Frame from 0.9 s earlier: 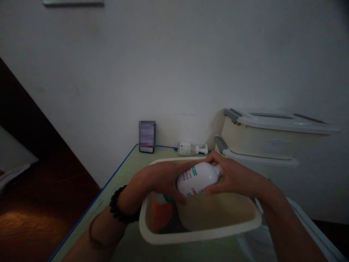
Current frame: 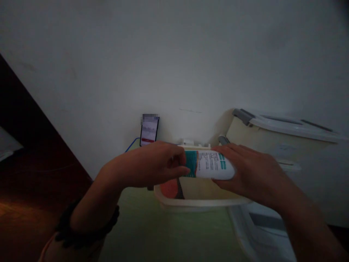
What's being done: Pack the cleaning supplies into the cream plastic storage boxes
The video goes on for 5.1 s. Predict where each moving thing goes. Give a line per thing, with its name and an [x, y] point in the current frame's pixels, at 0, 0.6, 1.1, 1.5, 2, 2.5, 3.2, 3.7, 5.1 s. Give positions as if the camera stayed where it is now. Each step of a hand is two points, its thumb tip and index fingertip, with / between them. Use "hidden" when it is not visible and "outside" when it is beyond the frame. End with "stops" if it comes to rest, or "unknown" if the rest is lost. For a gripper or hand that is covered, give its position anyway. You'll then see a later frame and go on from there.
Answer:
white bottle with teal label: [203, 164] [234, 157] [210, 159] [210, 157] [213, 158] [207, 164] [188, 183] [186, 186] [196, 189]
pink cleaning cloth with checkered trim: [171, 189] [174, 197] [166, 199] [177, 194] [179, 165] [164, 135] [178, 144] [179, 148] [204, 170]
left hand: [188, 173]/[181, 173] [178, 193]/[179, 192] [167, 192]/[179, 195] [168, 188]/[173, 190] [185, 167]/[187, 160] [172, 126]/[171, 127] [182, 133]/[182, 136] [186, 137]/[183, 140] [206, 166]/[199, 160]
right hand: [219, 175]/[212, 154] [240, 169]/[238, 152] [224, 174]/[226, 164] [223, 172]/[227, 163] [224, 171]/[226, 164] [221, 176]/[216, 159] [195, 195]/[196, 178] [192, 203]/[198, 185] [209, 167]/[202, 163]

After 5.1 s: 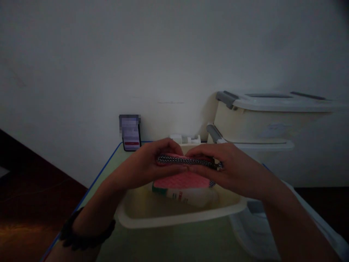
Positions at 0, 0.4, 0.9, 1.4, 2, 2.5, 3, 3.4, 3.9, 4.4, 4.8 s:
white bottle with teal label: [183, 194] [183, 194] [183, 194] [183, 194] [183, 194] [173, 190] [173, 188] [176, 186] [175, 186] [175, 188] [171, 189]
pink cleaning cloth with checkered trim: [184, 173] [189, 173] [184, 183] [213, 157] [188, 165] [184, 168] [182, 170] [182, 170] [179, 169] [180, 165] [190, 177]
left hand: [185, 168]/[180, 160] [182, 172]/[181, 164] [191, 179]/[184, 172] [167, 156]/[162, 155] [166, 159]/[166, 160] [162, 182]/[168, 174] [161, 181]/[169, 174] [160, 179]/[167, 177] [161, 181]/[165, 175] [164, 182]/[160, 177] [166, 174]/[160, 172]
right hand: [189, 169]/[182, 165] [196, 173]/[190, 168] [194, 181]/[189, 181] [218, 154]/[210, 152] [198, 166]/[190, 164] [182, 171]/[183, 167] [183, 173]/[187, 174] [183, 170]/[188, 175] [178, 167]/[184, 170] [183, 157]/[181, 157] [189, 165]/[189, 169]

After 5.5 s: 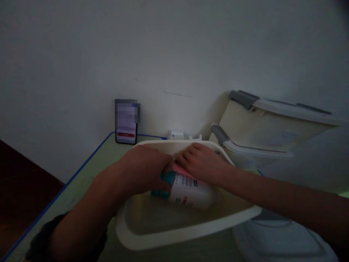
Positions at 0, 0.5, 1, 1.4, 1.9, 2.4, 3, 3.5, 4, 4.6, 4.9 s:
pink cleaning cloth with checkered trim: [184, 171] [183, 168] [188, 168] [187, 167] [191, 169] [183, 167] [194, 156] [202, 160] [206, 155] [195, 152] [196, 149]
left hand: [166, 182]/[163, 176] [165, 180]/[162, 177] [166, 181]/[163, 177] [170, 180]/[164, 174] [175, 168]/[179, 162] [197, 192]/[191, 150] [183, 153]/[180, 150] [179, 152]/[188, 150] [177, 164]/[178, 153] [170, 152]/[170, 143] [170, 156]/[174, 141]
right hand: [179, 165]/[179, 161] [179, 166]/[179, 161] [202, 175]/[191, 172] [198, 170]/[194, 171] [199, 174]/[188, 167] [192, 167]/[192, 169] [196, 164]/[191, 145] [221, 178]/[216, 145] [226, 164]/[237, 163] [217, 154]/[216, 146] [219, 151]/[217, 142]

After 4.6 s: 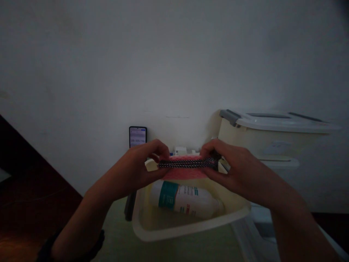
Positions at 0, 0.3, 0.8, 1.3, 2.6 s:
left hand: [167, 168]/[167, 161] [167, 171]/[169, 159] [165, 171]/[165, 166] [165, 173]/[165, 167] [175, 165]/[176, 149]
right hand: [204, 167]/[201, 161] [203, 165]/[199, 158] [203, 171]/[195, 164] [200, 171]/[200, 168] [191, 169]/[186, 161]

